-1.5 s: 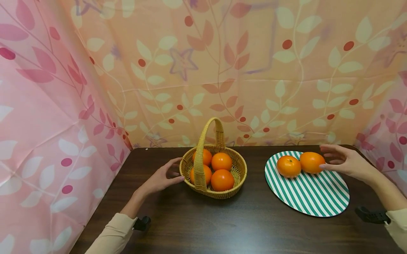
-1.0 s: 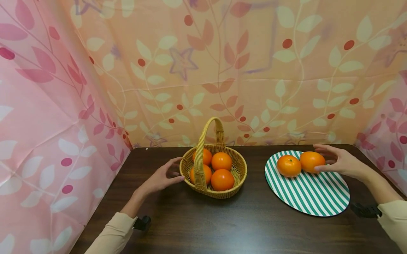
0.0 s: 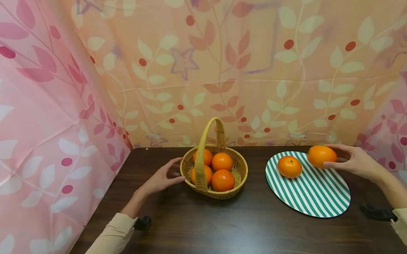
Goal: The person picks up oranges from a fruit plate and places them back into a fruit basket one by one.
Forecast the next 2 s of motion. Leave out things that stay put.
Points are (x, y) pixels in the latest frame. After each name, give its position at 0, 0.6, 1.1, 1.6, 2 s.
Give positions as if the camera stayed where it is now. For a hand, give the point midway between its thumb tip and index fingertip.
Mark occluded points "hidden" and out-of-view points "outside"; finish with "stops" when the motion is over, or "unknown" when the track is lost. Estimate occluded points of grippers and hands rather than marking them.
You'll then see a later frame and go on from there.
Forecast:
smooth orange: (322, 157) (309, 151) (292, 148) (276, 148) (262, 149)
right hand: (326, 156) (312, 151) (295, 147) (279, 147) (266, 146)

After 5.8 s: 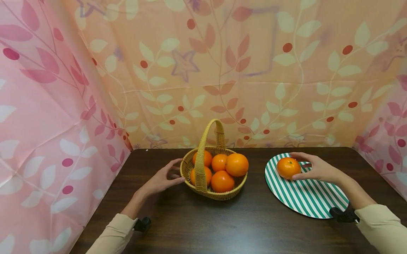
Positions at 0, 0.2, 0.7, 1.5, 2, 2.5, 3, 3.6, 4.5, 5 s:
orange with green stem spot: (289, 169) (288, 169) (285, 163) (259, 155) (250, 154) (235, 159) (224, 168) (219, 175) stops
right hand: (292, 166) (291, 168) (287, 163) (262, 155) (252, 154) (238, 158) (226, 168) (220, 176) stops

